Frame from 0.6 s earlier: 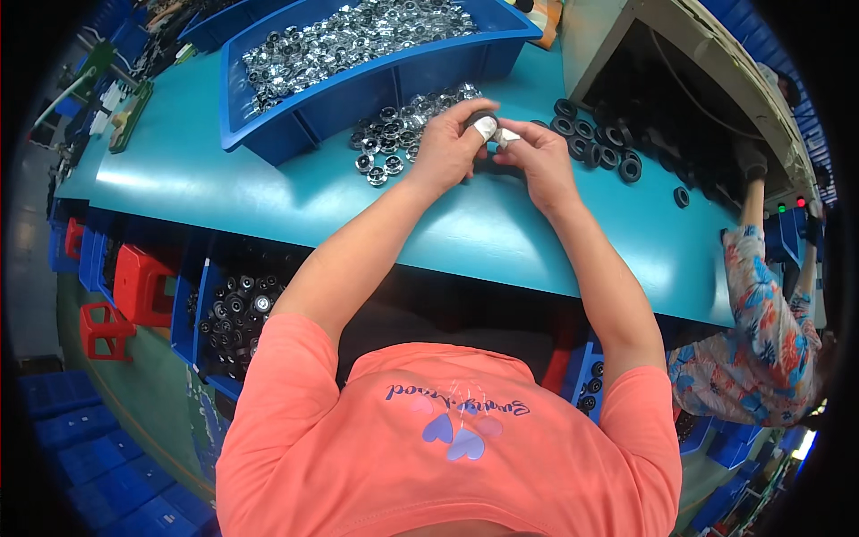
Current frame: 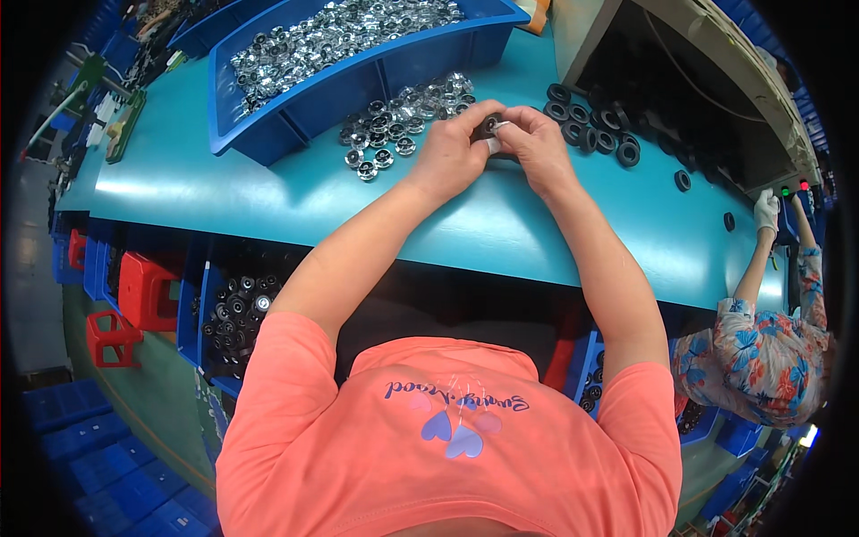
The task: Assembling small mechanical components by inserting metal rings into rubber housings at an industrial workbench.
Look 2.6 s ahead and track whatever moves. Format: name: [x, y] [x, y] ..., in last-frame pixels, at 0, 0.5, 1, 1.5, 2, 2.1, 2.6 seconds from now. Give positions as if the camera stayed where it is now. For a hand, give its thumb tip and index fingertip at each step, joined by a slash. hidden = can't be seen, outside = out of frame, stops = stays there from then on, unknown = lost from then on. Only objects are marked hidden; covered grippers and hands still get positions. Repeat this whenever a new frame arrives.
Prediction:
black rubber tire with metal hub: [490, 129] [486, 126] [487, 117] [485, 120] [465, 127] [478, 125] [480, 128]
left hand: [494, 141]/[504, 109] [494, 146]/[498, 111] [493, 135]/[496, 104] [494, 139]/[494, 109] [485, 147]/[483, 107] [485, 148]/[486, 109] [489, 145]/[493, 108]
right hand: [497, 130]/[492, 118] [495, 131]/[494, 118] [503, 115]/[496, 112] [502, 113]/[492, 116] [474, 125]/[471, 127] [475, 126]/[472, 130] [481, 119]/[478, 129]

